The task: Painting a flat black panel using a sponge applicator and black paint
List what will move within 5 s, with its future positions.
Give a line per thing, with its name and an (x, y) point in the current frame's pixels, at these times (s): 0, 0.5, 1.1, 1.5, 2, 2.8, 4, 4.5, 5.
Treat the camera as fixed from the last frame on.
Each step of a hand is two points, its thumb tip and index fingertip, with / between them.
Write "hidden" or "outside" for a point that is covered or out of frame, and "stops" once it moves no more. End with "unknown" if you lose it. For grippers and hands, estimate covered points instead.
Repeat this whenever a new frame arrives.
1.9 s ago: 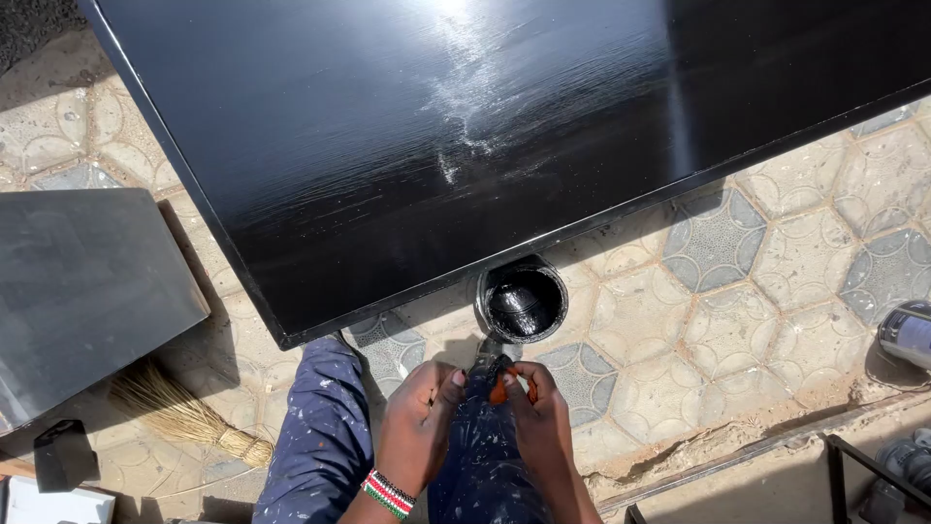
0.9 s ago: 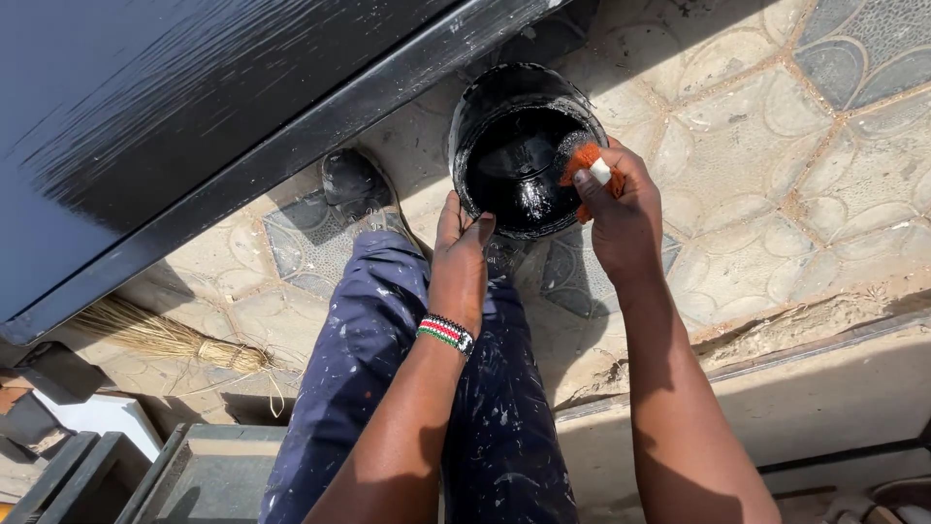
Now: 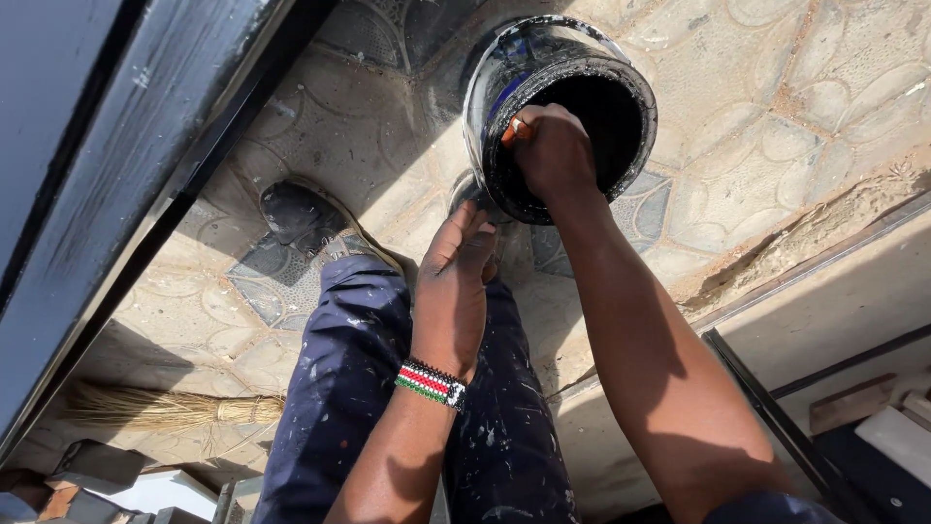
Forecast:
orange sponge applicator with black tip: (516, 134) (535, 145) (549, 174) (563, 208) outside hidden hidden hidden hidden
left hand: (484, 230)/(474, 198) (467, 229)/(468, 206) (464, 234)/(475, 213) (453, 239)/(469, 220) outside/(23, 488) unknown
right hand: (521, 133)/(517, 125) (555, 130)/(539, 129) (557, 144)/(543, 148) (570, 172)/(557, 169) outside/(239, 368) unknown

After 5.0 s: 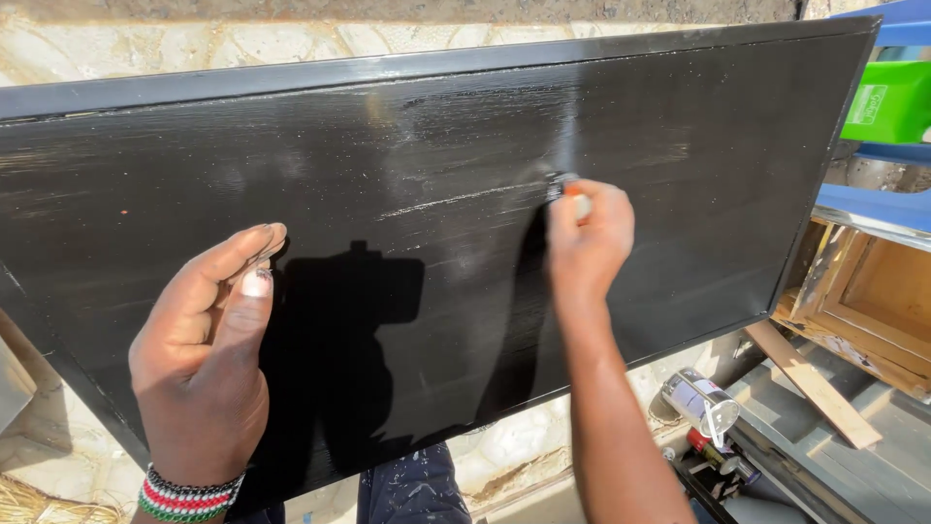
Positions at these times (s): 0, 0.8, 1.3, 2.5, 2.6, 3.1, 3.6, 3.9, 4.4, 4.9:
orange sponge applicator with black tip: (564, 194) (578, 216) (516, 403) (434, 374) (435, 379) (448, 395) (577, 460) (630, 330) (694, 188) (694, 195)
left hand: (258, 277)/(263, 232) (389, 294)/(393, 266) (504, 381)/(505, 374) (461, 399)/(451, 383) (462, 396)/(450, 379) (466, 389)/(447, 376) (553, 448)/(553, 445) (586, 302)/(588, 284) (633, 146)/(620, 117) (678, 126)/(653, 113)
right hand: (567, 196)/(572, 189) (572, 224)/(578, 217) (517, 395)/(527, 390) (436, 371)/(439, 366) (445, 380)/(444, 371) (456, 398)/(457, 390) (587, 438)/(578, 442) (652, 335)/(641, 314) (717, 183)/(710, 174) (716, 189)/(707, 184)

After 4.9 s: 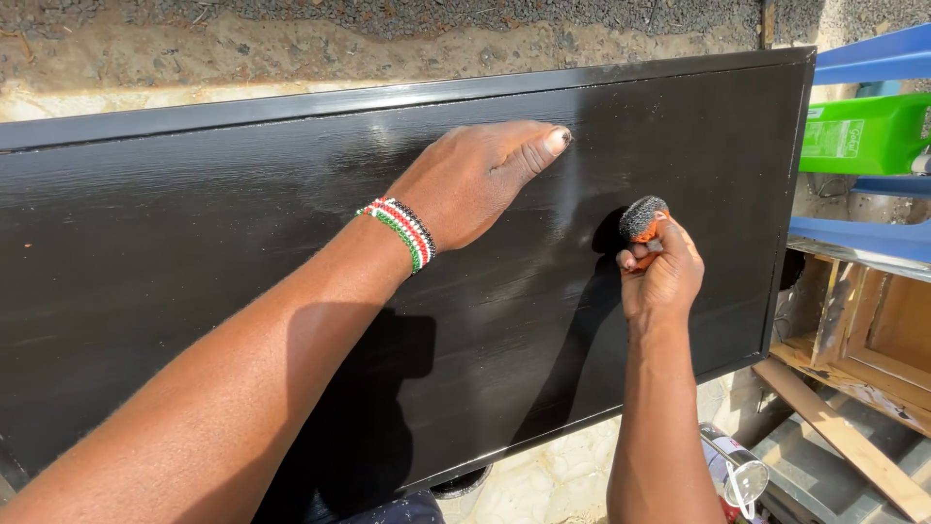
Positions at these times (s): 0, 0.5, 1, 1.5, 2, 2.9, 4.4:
orange sponge applicator with black tip: (644, 223) (593, 237) (676, 200) (725, 165) (712, 165) (546, 509) outside
open can of black paint: (460, 482) (460, 482) (460, 482) (460, 482) (460, 482) (460, 482) outside
left hand: (564, 137)/(562, 134) (605, 174)/(596, 169) (564, 190)/(555, 170) (536, 174)/(523, 143) (539, 252)/(514, 201) outside/(593, 511) outside
right hand: (665, 215)/(656, 211) (596, 242)/(604, 236) (676, 194)/(681, 198) (716, 160)/(715, 153) (718, 160)/(720, 154) (554, 519)/(550, 501) outside

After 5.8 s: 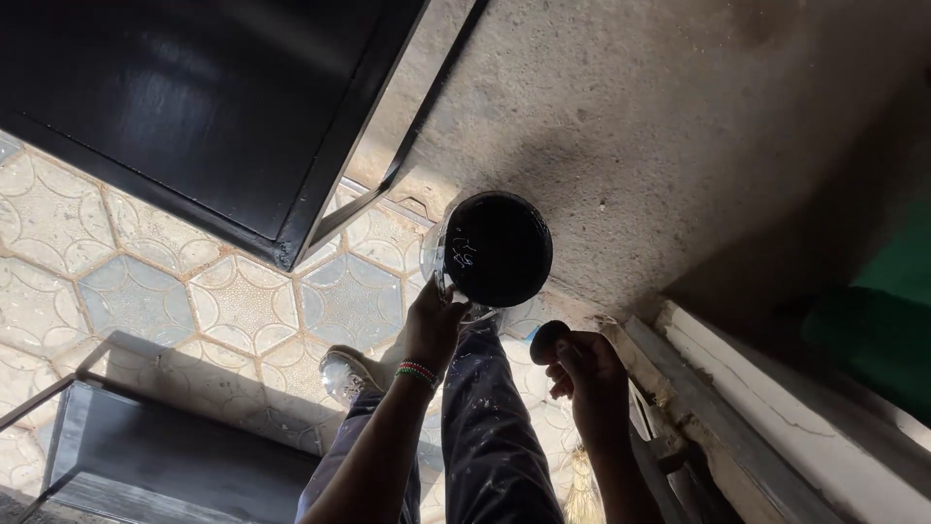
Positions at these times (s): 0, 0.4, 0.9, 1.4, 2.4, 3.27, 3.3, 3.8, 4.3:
orange sponge applicator with black tip: (550, 345) (579, 300) (556, 191) (551, 194) (540, 201) (549, 211) (546, 219) (393, 194) (289, 138)
open can of black paint: (490, 249) (550, 176) (540, 171) stops
left hand: (463, 302)/(460, 274) (511, 233)/(505, 195) (510, 257)/(500, 235) (500, 222)/(494, 205) (489, 224)/(496, 205) (475, 233)/(485, 216) (471, 236)/(482, 218) (244, 265)/(282, 272) (5, 185)/(52, 164)
right hand: (563, 346)/(560, 341) (588, 304)/(586, 293) (558, 197)/(571, 183) (545, 184)/(544, 173) (543, 183)/(547, 186) (556, 186)/(545, 194) (557, 190)/(548, 199) (415, 165)/(395, 183) (281, 142)/(286, 121)

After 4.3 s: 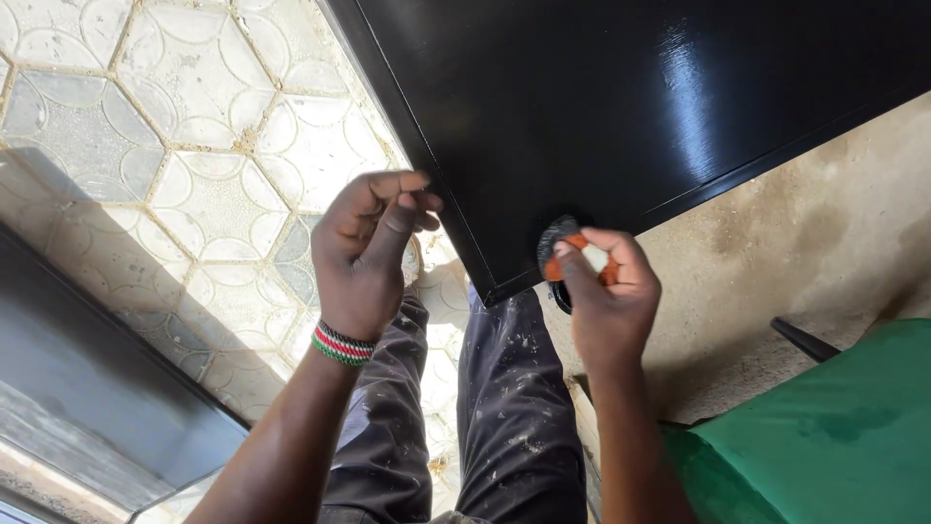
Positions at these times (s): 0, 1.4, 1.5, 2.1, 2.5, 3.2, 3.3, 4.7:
orange sponge applicator with black tip: (569, 250) (521, 250) (446, 277) (468, 248) (524, 195) (418, 255) (488, 278) hidden
left hand: (409, 194)/(422, 181) (578, 26)/(515, 98) (577, 27)/(516, 101) (576, 21)/(510, 99) outside/(514, 91) outside/(508, 79) outside/(510, 72) (565, 281)/(549, 266)
right hand: (561, 249)/(572, 238) (528, 246)/(538, 239) (450, 288)/(463, 280) (480, 237)/(490, 223) (517, 216)/(527, 202) (413, 258)/(422, 251) (493, 279)/(499, 271) (559, 260)/(562, 258)

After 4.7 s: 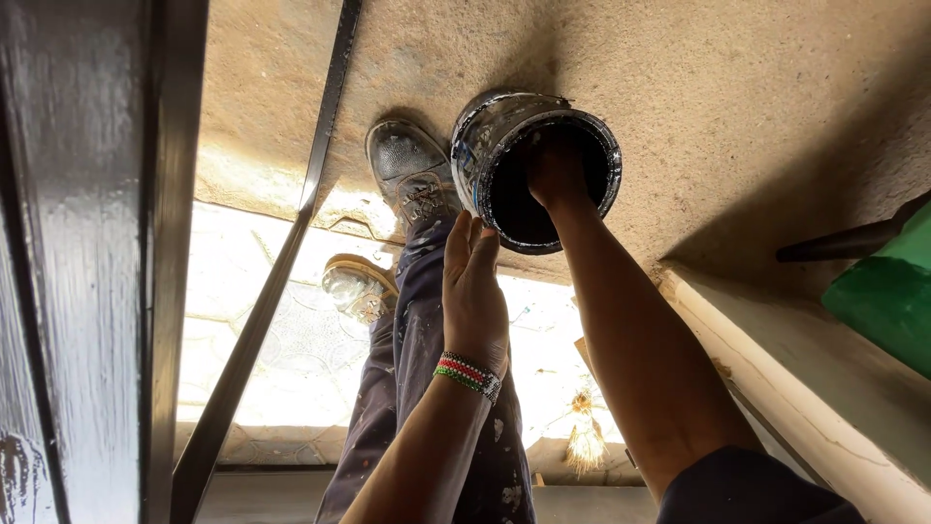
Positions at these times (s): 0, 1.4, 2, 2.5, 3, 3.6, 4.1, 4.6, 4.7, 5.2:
orange sponge applicator with black tip: hidden (540, 194) hidden hidden hidden hidden outside outside outside hidden
left hand: (487, 235)/(468, 212) (491, 256)/(484, 225) unknown
right hand: (526, 147)/(531, 137) (547, 175)/(543, 178) unknown

